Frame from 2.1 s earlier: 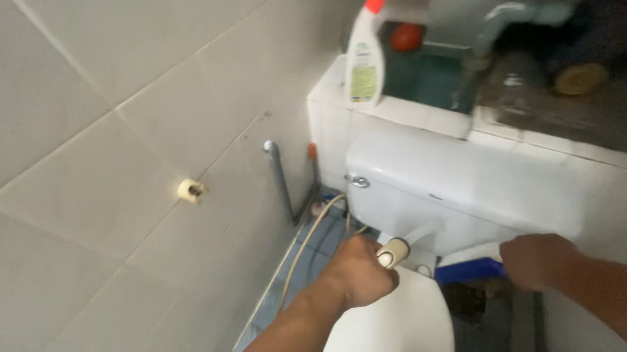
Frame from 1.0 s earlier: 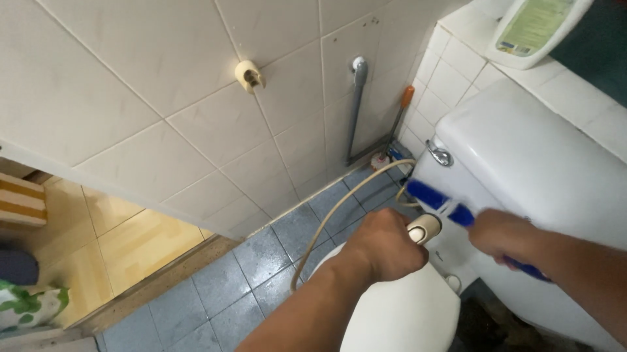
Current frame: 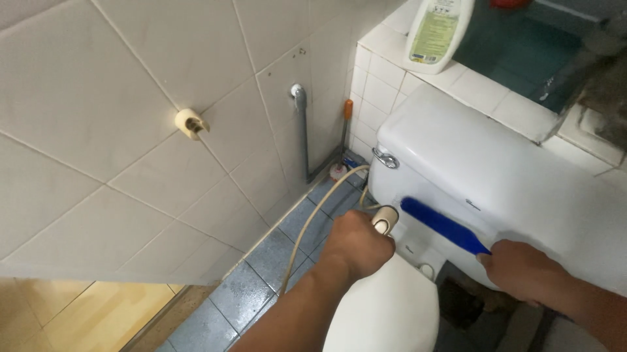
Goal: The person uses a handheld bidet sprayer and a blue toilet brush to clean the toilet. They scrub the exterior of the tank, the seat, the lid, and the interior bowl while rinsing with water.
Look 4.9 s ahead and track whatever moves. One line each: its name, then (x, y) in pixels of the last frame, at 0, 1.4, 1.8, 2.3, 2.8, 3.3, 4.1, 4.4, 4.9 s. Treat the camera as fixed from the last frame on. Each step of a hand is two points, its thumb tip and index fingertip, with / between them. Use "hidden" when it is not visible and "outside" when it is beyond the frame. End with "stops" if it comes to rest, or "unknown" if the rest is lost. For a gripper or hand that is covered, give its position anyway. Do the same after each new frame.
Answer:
cream handheld bidet sprayer: (384, 220) (356, 211) (355, 214) (367, 219) (415, 240) (450, 266) (472, 273) (469, 267) (458, 264)
blue toilet brush: (465, 240) (426, 214) (435, 230) (455, 246) (479, 254) (495, 273) (499, 294) (518, 318) (518, 315)
left hand: (385, 243)/(380, 242) (362, 230)/(355, 225) (360, 230)/(357, 227) (369, 236)/(368, 229) (418, 260)/(410, 259) (450, 290)/(443, 283) (471, 293)/(461, 285) (468, 291)/(460, 285) (456, 286)/(450, 281)
right hand: (480, 256)/(500, 275) (432, 224)/(449, 241) (440, 235)/(456, 246) (456, 250)/(473, 261) (500, 276)/(525, 299) (523, 310)/(546, 334) (517, 321)/(540, 348) (538, 345)/outside outside

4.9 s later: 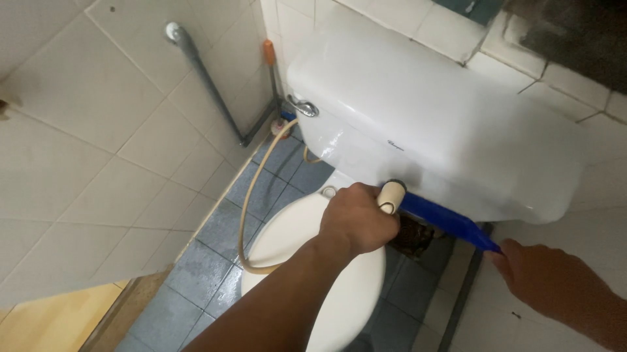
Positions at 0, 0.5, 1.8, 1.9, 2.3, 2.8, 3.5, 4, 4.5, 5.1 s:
cream handheld bidet sprayer: (391, 197) (389, 197) (321, 181) (319, 178) (326, 179) (313, 192) (367, 222) (362, 190) (344, 190) (316, 176)
blue toilet brush: (463, 229) (432, 194) (351, 146) (358, 152) (395, 162) (458, 201) (456, 207) (421, 186) (407, 174) (395, 161)
left hand: (390, 220)/(386, 215) (390, 219)/(385, 217) (324, 205)/(322, 191) (324, 207)/(322, 191) (323, 205)/(326, 192) (305, 222)/(312, 207) (373, 254)/(358, 242) (365, 217)/(357, 215) (348, 216)/(344, 216) (318, 205)/(317, 202)
right hand: (497, 265)/(519, 275) (450, 230)/(472, 242) (369, 162)/(388, 172) (371, 160)/(388, 168) (424, 195)/(444, 211) (480, 225)/(498, 241) (478, 218)/(501, 233) (442, 210)/(460, 229) (427, 193)/(450, 207) (411, 181)/(436, 200)

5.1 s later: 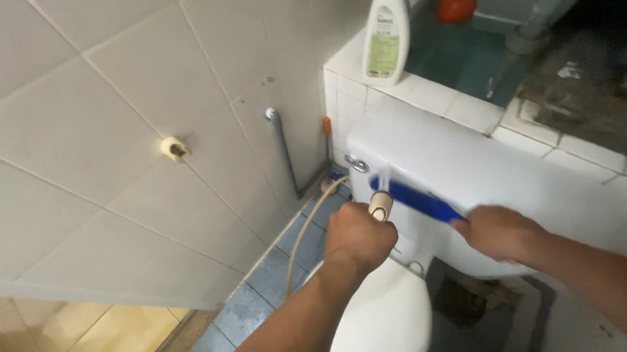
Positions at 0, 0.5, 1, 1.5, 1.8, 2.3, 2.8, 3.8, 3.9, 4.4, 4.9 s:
cream handheld bidet sprayer: (380, 206) (333, 174) (320, 141) (333, 135) (331, 129) (333, 133) (323, 129) (322, 129) (320, 130) (323, 135) (335, 162)
blue toilet brush: (438, 210) (396, 177) (349, 160) (353, 130) (353, 157) (360, 166) (347, 159) (356, 165) (351, 171) (350, 178) (385, 218)
left hand: (381, 227)/(379, 227) (338, 191)/(332, 195) (323, 156)/(320, 160) (335, 148)/(325, 157) (331, 145)/(324, 153) (334, 149)/(326, 156) (326, 145)/(318, 150) (329, 144)/(317, 152) (326, 147)/(316, 155) (326, 150)/(319, 156) (332, 175)/(329, 176)
right hand: (454, 229)/(478, 248) (400, 189)/(419, 210) (344, 182)/(348, 190) (307, 159)/(310, 165) (317, 165)/(321, 172) (333, 168)/(339, 175) (321, 161)/(329, 171) (341, 174)/(341, 186) (340, 174)/(338, 186) (347, 184)/(345, 197) (391, 238)/(394, 254)

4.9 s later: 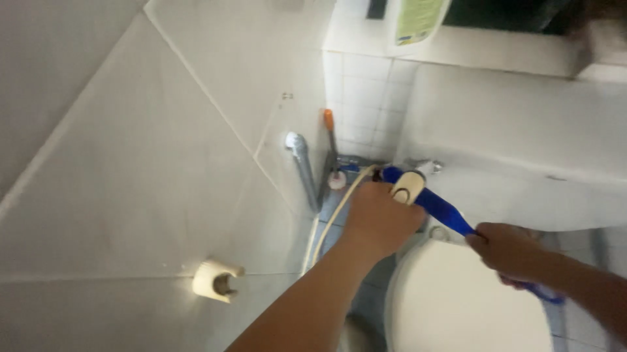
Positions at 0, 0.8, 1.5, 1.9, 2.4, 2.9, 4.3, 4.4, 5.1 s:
cream handheld bidet sprayer: (408, 188) (541, 322) (522, 307) (499, 279) (472, 264) (474, 263) (477, 258) (480, 259) (477, 266)
blue toilet brush: (449, 216) outside (593, 315) (506, 257) (501, 255) (523, 281) (478, 243) (471, 242) (477, 256)
left hand: (415, 209)/(403, 207) (539, 346)/(517, 338) (519, 333)/(501, 328) (503, 308)/(489, 305) (480, 289)/(465, 293) (482, 287)/(467, 287) (482, 283)/(469, 280) (484, 283)/(471, 281) (481, 288)/(470, 288)
right hand: (469, 237)/(480, 255) outside outside (535, 264)/(539, 276) (534, 261)/(550, 277) (530, 275)/(546, 289) (500, 252)/(514, 265) (495, 250)/(509, 262) (499, 257)/(520, 274)

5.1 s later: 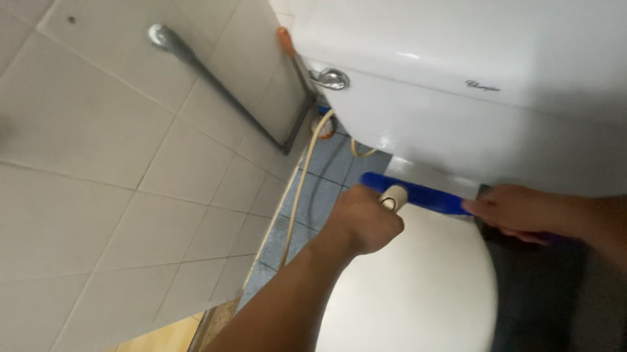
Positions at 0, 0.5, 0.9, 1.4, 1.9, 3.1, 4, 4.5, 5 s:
cream handheld bidet sprayer: (393, 198) (400, 189) (405, 187) (404, 189) (399, 192) (411, 180) outside outside outside
blue toilet brush: (443, 202) (453, 214) (444, 207) (447, 193) (462, 199) (449, 191) (589, 276) outside outside
left hand: (388, 223)/(383, 224) (396, 214)/(389, 210) (404, 213)/(395, 209) (396, 215)/(390, 213) (394, 215)/(390, 222) (416, 200)/(396, 211) outside/(588, 283) outside outside
right hand: (468, 205)/(492, 226) (481, 221)/(500, 244) (471, 209)/(486, 229) (471, 202)/(489, 221) (493, 211)/(513, 229) (470, 196)/(489, 217) (585, 304)/(601, 323) outside outside

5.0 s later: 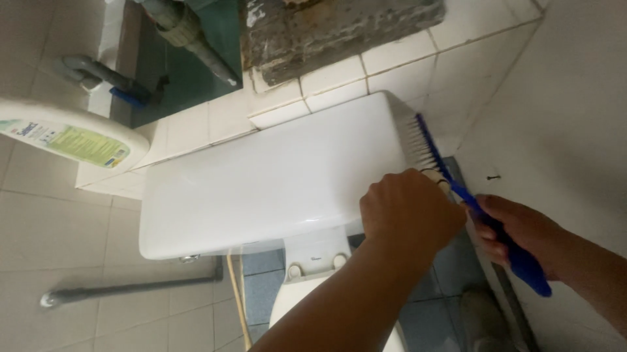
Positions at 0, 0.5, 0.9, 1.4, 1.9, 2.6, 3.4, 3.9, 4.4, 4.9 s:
cream handheld bidet sprayer: (434, 179) (432, 173) (421, 169) (346, 162) (217, 224) outside outside outside outside outside
blue toilet brush: (468, 198) (464, 197) (462, 182) (442, 192) (465, 150) (268, 313) outside outside (375, 341) (345, 341)
left hand: (461, 212)/(420, 224) (450, 205)/(423, 216) (432, 204)/(411, 216) (353, 186)/(355, 201) (228, 248)/(232, 252) outside outside outside outside outside
right hand: (481, 199)/(471, 217) (473, 189)/(471, 211) (473, 181)/(478, 213) (449, 195)/(446, 215) (468, 182)/(485, 182) (283, 336)/outside outside outside outside outside

